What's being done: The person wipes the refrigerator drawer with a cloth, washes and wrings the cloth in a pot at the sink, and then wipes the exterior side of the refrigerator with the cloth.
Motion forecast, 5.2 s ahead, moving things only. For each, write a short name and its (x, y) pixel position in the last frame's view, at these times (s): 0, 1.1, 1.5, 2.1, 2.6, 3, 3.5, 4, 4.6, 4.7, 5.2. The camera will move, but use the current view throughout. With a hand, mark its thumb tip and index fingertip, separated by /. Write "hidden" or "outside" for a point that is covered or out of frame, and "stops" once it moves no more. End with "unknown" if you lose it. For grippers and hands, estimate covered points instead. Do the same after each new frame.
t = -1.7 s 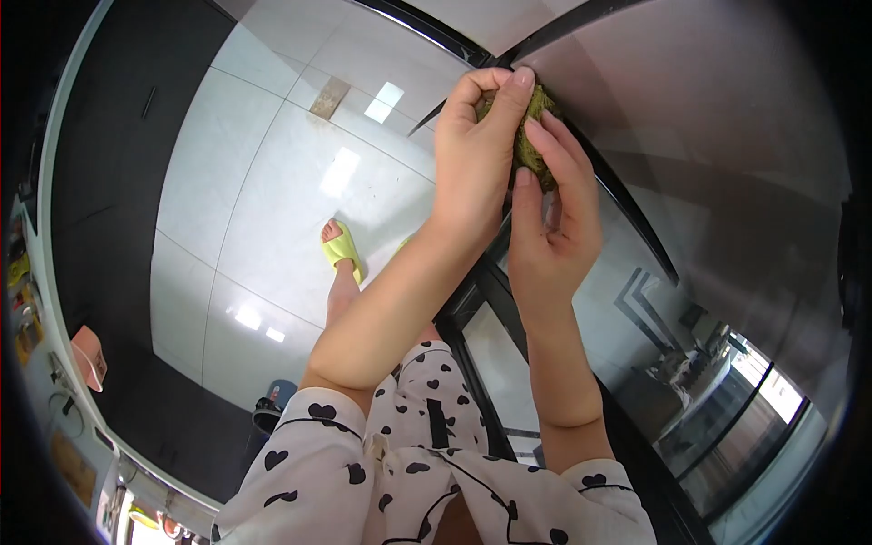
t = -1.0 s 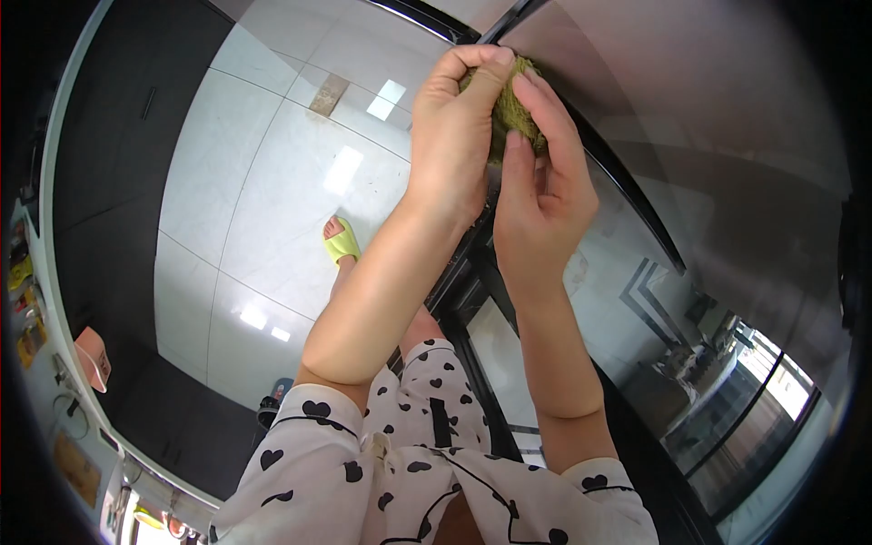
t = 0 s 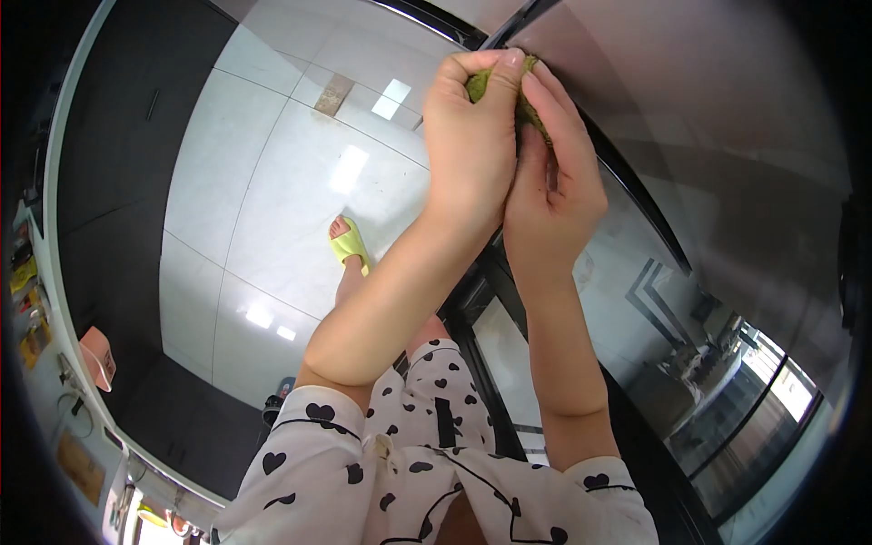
green cloth: (515, 95) (485, 80) (475, 71) (519, 210) (357, 402) (144, 466) (148, 498) (164, 507) (191, 514) (194, 515) (213, 492)
left hand: (514, 55)/(511, 68) (477, 72)/(476, 62) (491, 65)/(483, 54) (488, 199)/(485, 171) (335, 459)/(253, 377) (141, 479)/(116, 444) (158, 510)/(150, 500) (172, 513)/(171, 510) (195, 513)/(195, 511) (202, 517)/(203, 515) (220, 497)/(224, 499)
right hand: (538, 126)/(526, 79) (529, 133)/(508, 81) (525, 114)/(503, 63) (540, 271)/(561, 224) (463, 416)/(403, 315) (137, 472)/(124, 428) (129, 489)/(134, 484) (151, 502)/(156, 502) (179, 515)/(185, 516) (182, 513)/(186, 512) (204, 488)/(202, 485)

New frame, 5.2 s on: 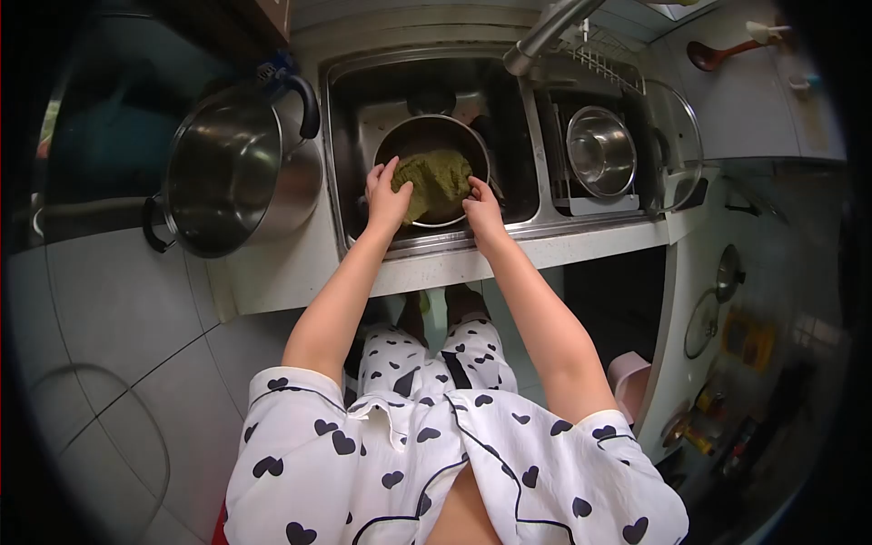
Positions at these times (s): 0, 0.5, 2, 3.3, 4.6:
green cloth: (432, 183) (435, 171) (439, 181) (453, 171) (441, 164)
left hand: (407, 185)/(393, 160) (439, 176)/(421, 159) (437, 173)/(426, 158) (461, 170)/(459, 156) (419, 165)/(415, 157)
right hand: (462, 204)/(468, 178) (445, 164)/(457, 162) (448, 159)/(453, 169) (449, 150)/(431, 157) (477, 160)/(461, 138)

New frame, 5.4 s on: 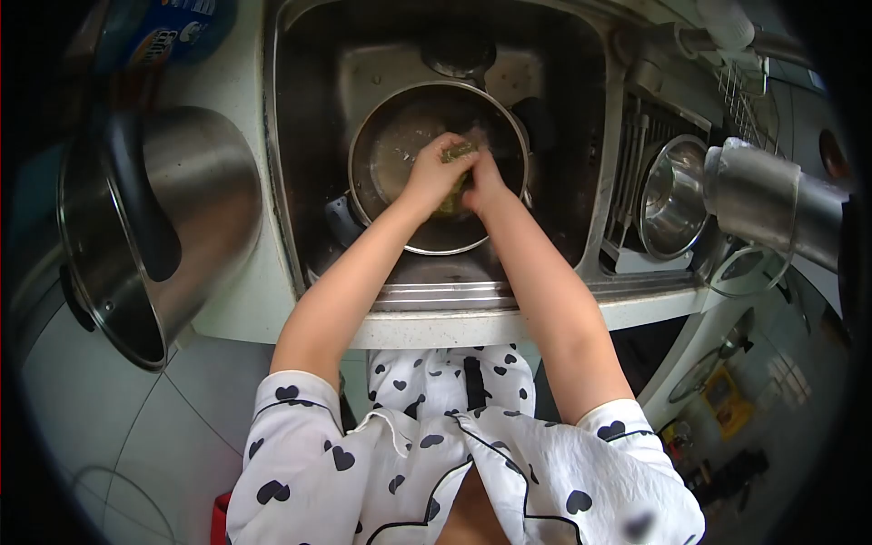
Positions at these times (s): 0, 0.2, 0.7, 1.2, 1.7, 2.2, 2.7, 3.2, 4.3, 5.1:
green cloth: (456, 170) (460, 167) (453, 167) (470, 200) (464, 193) (490, 222) (451, 196) (451, 179) (450, 187) (450, 176)
left hand: (475, 158)/(472, 146) (507, 188)/(492, 185) (430, 148)/(421, 132) (478, 227)/(458, 218) (452, 152)/(460, 137) (518, 231)/(500, 215) (422, 137)/(434, 140) (437, 166)/(421, 132) (399, 146)/(384, 142) (437, 153)/(428, 119)
right hand: (461, 133)/(442, 140) (455, 129)/(438, 144) (477, 156)/(499, 158) (460, 157)/(442, 169) (499, 167)/(459, 169) (472, 151)/(466, 173) (472, 161)/(464, 154) (470, 154)/(480, 140) (501, 179)/(504, 165) (460, 169)/(494, 161)

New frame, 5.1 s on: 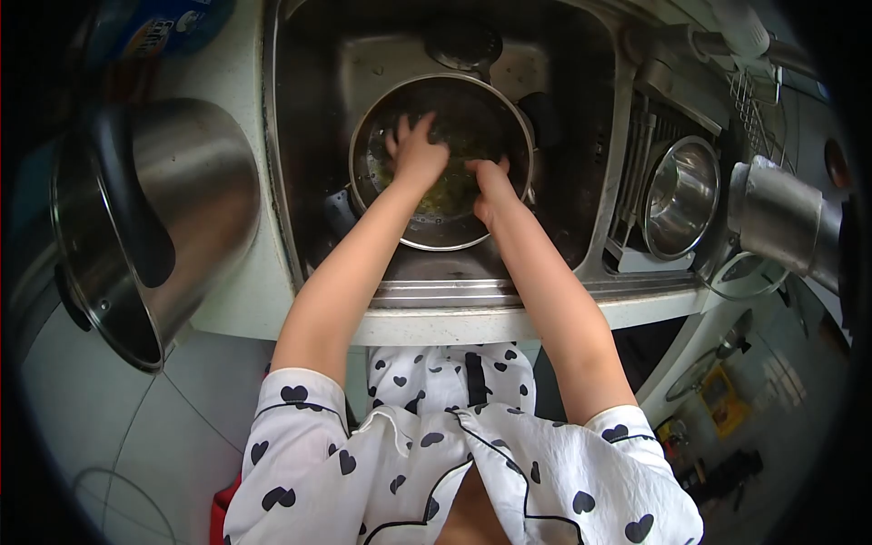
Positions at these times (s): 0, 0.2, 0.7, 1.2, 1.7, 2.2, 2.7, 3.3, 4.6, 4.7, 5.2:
green cloth: (452, 170) (451, 169) (448, 168) (500, 193) (460, 160) (467, 186) (485, 243) (476, 257) (484, 258) (497, 279) (522, 244)
left hand: (440, 147)/(431, 112) (423, 146)/(419, 114) (419, 171)/(420, 132) (416, 169)/(407, 160) (438, 163)/(423, 121) (444, 182)/(446, 143) (464, 270)/(479, 224) (519, 292)/(479, 254) (490, 281)/(490, 243) (496, 310)/(497, 259) (472, 290)/(466, 191)
right hand: (463, 163)/(498, 156) (466, 163)/(494, 160) (478, 171)/(472, 165) (538, 178)/(533, 160) (470, 175)/(488, 149) (483, 216)/(478, 160) (500, 170)/(464, 189) (493, 167)/(454, 190) (532, 224)/(508, 181) (542, 270)/(525, 189) (588, 271)/(588, 240)

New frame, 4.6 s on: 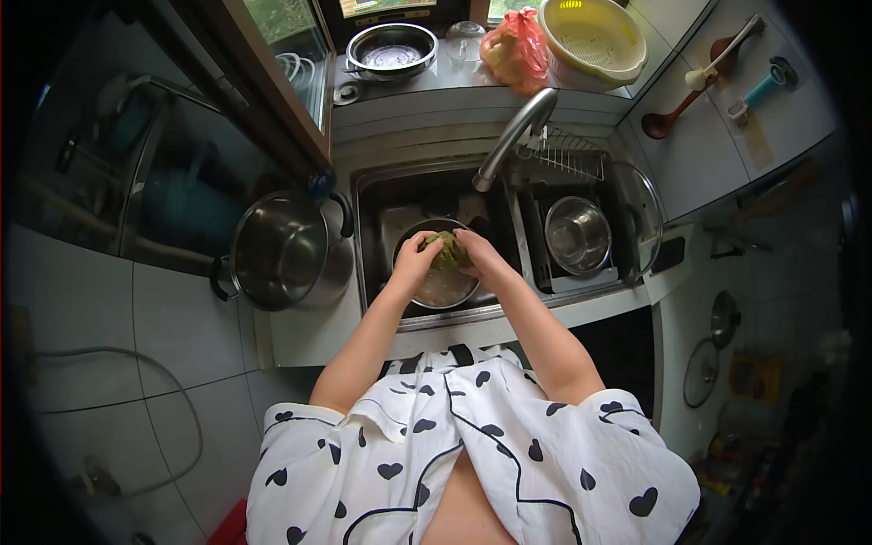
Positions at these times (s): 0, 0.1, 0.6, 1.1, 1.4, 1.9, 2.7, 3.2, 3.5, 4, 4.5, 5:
green cloth: (444, 249) (446, 247) (451, 236) (468, 255) (452, 255) (457, 238) (441, 238) (450, 232) (450, 225) (450, 240) (441, 253) (463, 260)
left hand: (441, 241)/(442, 238) (441, 240)/(442, 235) (441, 255)/(432, 224) (456, 255)/(457, 223) (449, 254)/(447, 240) (423, 233)/(419, 229) (417, 225)/(425, 208) (424, 264)/(433, 250) (447, 257)/(435, 222) (411, 255)/(415, 254) (408, 231)/(419, 231) (452, 233)/(483, 232)
right hand: (456, 234)/(451, 232) (458, 238)/(454, 228) (474, 236)/(478, 234) (455, 241)/(454, 232) (467, 243)/(466, 241) (483, 220)/(485, 215) (463, 231)/(452, 226) (458, 226)/(447, 224) (455, 226)/(457, 217) (474, 214)/(475, 209) (482, 277)/(474, 269) (493, 244)/(513, 237)

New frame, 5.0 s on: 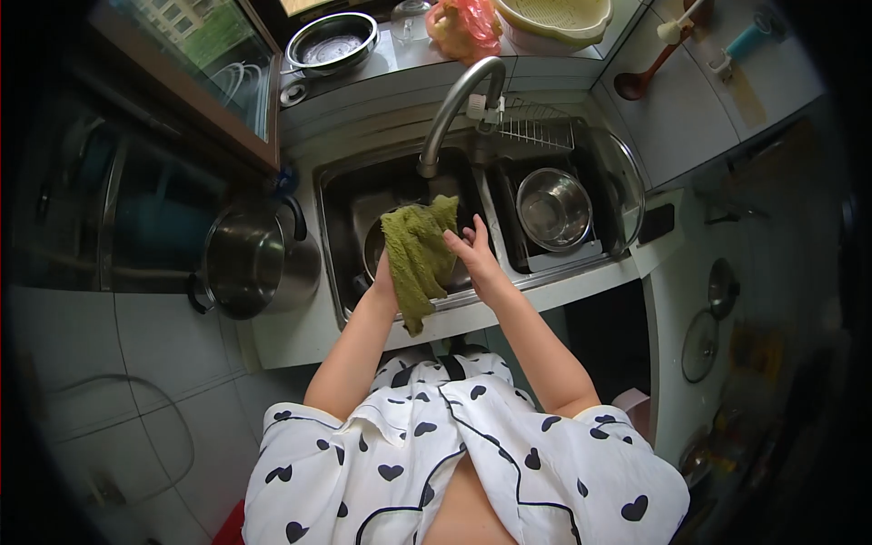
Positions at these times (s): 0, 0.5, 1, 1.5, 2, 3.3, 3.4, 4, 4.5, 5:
green cloth: (417, 252) (476, 297) (583, 459) outside outside outside outside outside outside outside
left hand: (401, 226)/(435, 221) (462, 261)/(478, 267) (603, 420)/(599, 432) outside outside outside outside outside outside outside
right hand: (447, 232)/(474, 220) (485, 309)/(483, 290) (590, 479)/(599, 460) outside outside outside outside outside outside outside

